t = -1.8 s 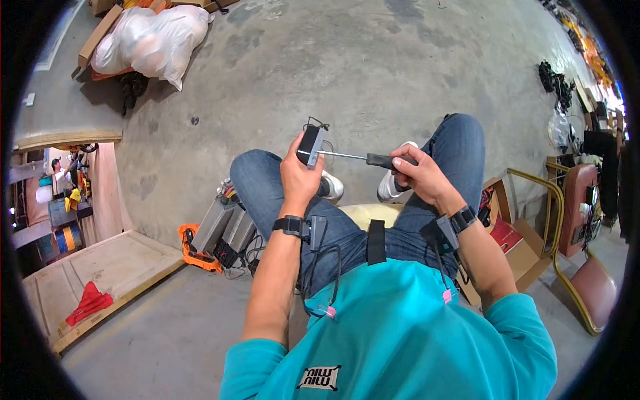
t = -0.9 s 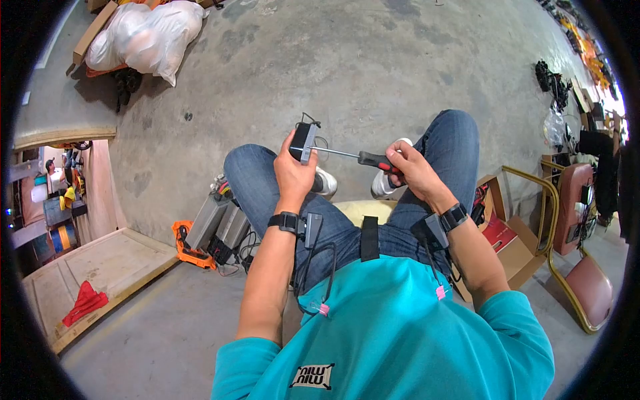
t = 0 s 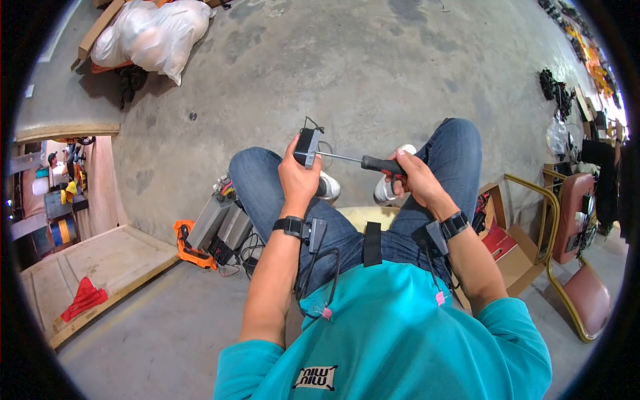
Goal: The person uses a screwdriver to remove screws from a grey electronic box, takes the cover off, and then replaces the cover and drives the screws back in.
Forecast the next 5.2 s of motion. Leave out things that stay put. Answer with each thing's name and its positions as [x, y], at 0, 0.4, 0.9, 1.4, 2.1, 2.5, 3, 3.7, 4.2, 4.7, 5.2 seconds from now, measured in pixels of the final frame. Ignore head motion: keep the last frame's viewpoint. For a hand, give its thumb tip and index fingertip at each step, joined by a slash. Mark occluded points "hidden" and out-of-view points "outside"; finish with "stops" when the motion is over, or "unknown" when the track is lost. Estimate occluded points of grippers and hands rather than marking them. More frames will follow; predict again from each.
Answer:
black and red screwdriver: [363, 162] [366, 158] [366, 171] [364, 173] [365, 177] [366, 168] [362, 167] [361, 163] [365, 160] [362, 165] [362, 166]
right hand: [393, 158]/[390, 163] [395, 158]/[390, 155] [393, 167]/[380, 171] [384, 179]/[372, 183] [379, 180]/[374, 194] [393, 158]/[377, 169] [380, 178]/[380, 167] [379, 173]/[380, 162] [397, 147]/[385, 156] [388, 162]/[380, 168] [391, 156]/[383, 171]

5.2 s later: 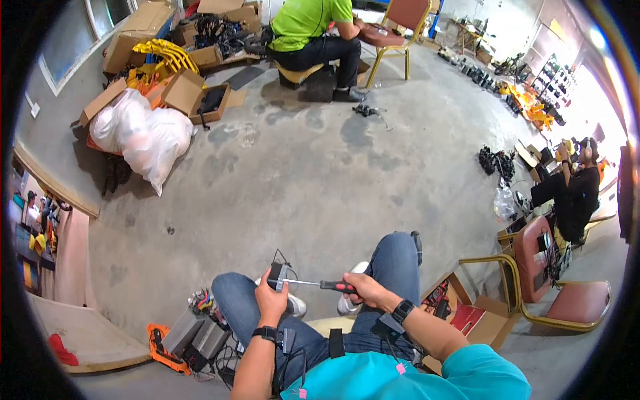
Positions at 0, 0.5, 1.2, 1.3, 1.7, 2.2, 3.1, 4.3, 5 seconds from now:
right hand: [344, 274]/[340, 287] [344, 275]/[339, 287] [345, 272]/[343, 271] [343, 276]/[341, 271] [344, 274]/[342, 268] [344, 279]/[341, 281] [347, 275]/[344, 268] stops

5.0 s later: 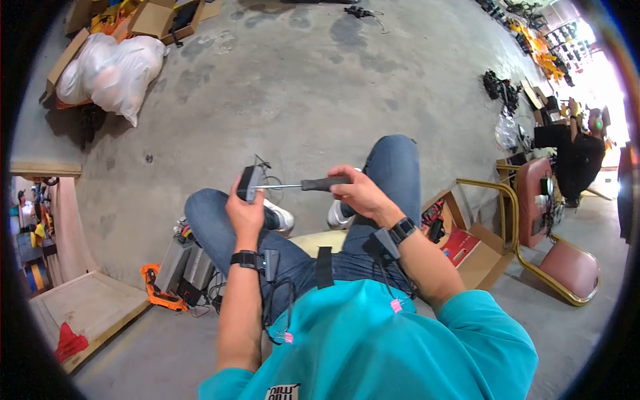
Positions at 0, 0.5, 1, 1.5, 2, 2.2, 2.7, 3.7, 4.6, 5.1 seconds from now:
black and red screwdriver: [304, 185] [302, 188] [304, 191] [313, 173] [261, 181] [262, 182] [266, 182] [260, 172] [328, 150] [328, 149]
right hand: [331, 180]/[327, 175] [328, 188]/[324, 179] [327, 189]/[323, 186] [334, 182]/[328, 181] [262, 190]/[259, 180] [263, 190]/[260, 181] [267, 191]/[264, 181] [263, 189]/[266, 181] [320, 162]/[322, 165] [319, 156]/[319, 160]

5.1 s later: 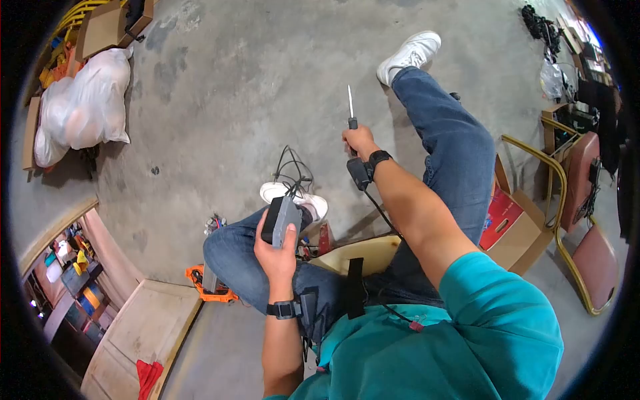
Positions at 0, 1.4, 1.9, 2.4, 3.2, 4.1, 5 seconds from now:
black and red screwdriver: [353, 122] [306, 283] [318, 304] [323, 277] [316, 282] [335, 285] [355, 217]
black electronic box with cables: [274, 220] [249, 310] [295, 317] [307, 299] [298, 302] [287, 308] [274, 305]
grey box cover: [287, 221] [264, 310] [316, 322] [321, 300] [312, 299] [321, 299] [341, 223]
left hand: [291, 225]/[271, 211] [275, 320]/[240, 292] [327, 320]/[276, 316] [300, 317]/[288, 262] [303, 324]/[276, 263] [268, 319]/[270, 269] [228, 311]/[263, 276]
right hand: [344, 134]/[345, 138] [282, 291]/[292, 285] [297, 322]/[306, 301] [309, 315]/[308, 260] [310, 327]/[302, 250] [321, 318]/[307, 270] [336, 249]/[352, 189]

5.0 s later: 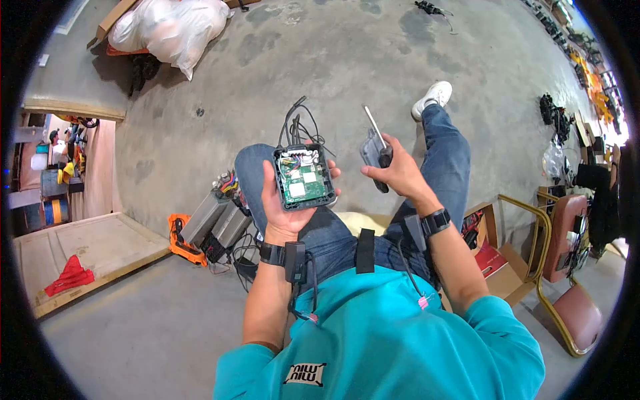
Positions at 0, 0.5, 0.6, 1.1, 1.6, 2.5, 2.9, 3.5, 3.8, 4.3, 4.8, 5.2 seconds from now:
black and red screwdriver: [384, 151] [399, 114] [396, 113] [394, 154] [381, 160] [369, 165] [369, 163] [369, 161] [371, 159] [371, 159] [369, 156] [360, 145]
black electronic box with cables: [303, 177] [318, 177] [321, 177] [330, 180] [335, 180] [336, 178] [335, 177] [338, 177] [339, 176] [330, 170] [322, 175] [325, 172]
grey box cover: [372, 154] [387, 152] [386, 153] [375, 167] [362, 172] [350, 174] [350, 173] [351, 173] [354, 172] [343, 174] [335, 183] [335, 178]
left hand: [261, 162]/[311, 145] [280, 159]/[326, 151] [286, 159]/[329, 152] [311, 165]/[340, 154] [340, 183]/[338, 153] [355, 186]/[333, 144] [355, 187]/[335, 145] [363, 188]/[339, 143] [356, 181]/[348, 143] [308, 162]/[332, 159] [316, 154]/[320, 165] [314, 145]/[322, 156]
right hand: [364, 169]/[386, 136] [414, 127]/[371, 134] [414, 128]/[369, 136] [394, 157]/[366, 156] [367, 184]/[360, 149] [350, 191]/[354, 150] [350, 189]/[353, 150] [350, 190]/[352, 147] [353, 186]/[355, 147] [351, 178]/[357, 160] [349, 165]/[351, 157] [342, 153]/[347, 154]

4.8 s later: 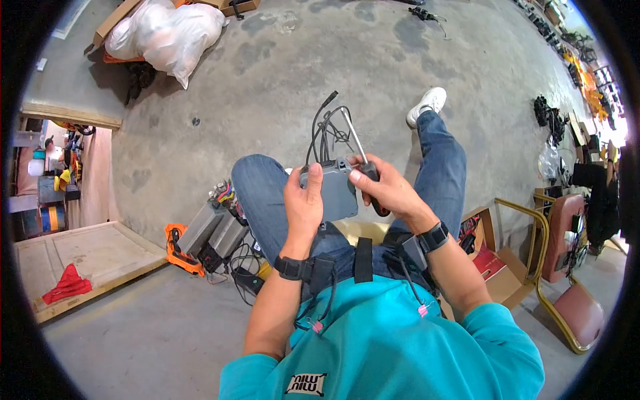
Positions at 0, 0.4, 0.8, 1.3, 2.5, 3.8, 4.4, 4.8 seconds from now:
black and red screwdriver: [367, 166] [359, 155] [362, 159] [339, 180] [361, 152] [386, 166] [409, 114] [392, 126]
black electronic box with cables: [321, 185] [324, 183] [327, 172] [315, 171] [332, 179] [286, 169] [269, 91] [287, 73]
grey box cover: [334, 193] [334, 188] [329, 177] [309, 178] [334, 181] [286, 168] [270, 90] [288, 72]
left hand: [315, 164]/[319, 175] [312, 155]/[321, 167] [303, 154]/[323, 162] [283, 159]/[303, 164] [310, 157]/[331, 168] [278, 160]/[288, 144] [259, 83]/[266, 77] [282, 66]/[285, 65]
right hand: [348, 175]/[349, 167] [340, 163]/[345, 164] [342, 166]/[349, 171] [325, 196]/[343, 187] [343, 150]/[351, 171] [384, 157]/[376, 166] [400, 104]/[400, 109] [381, 118]/[384, 122]

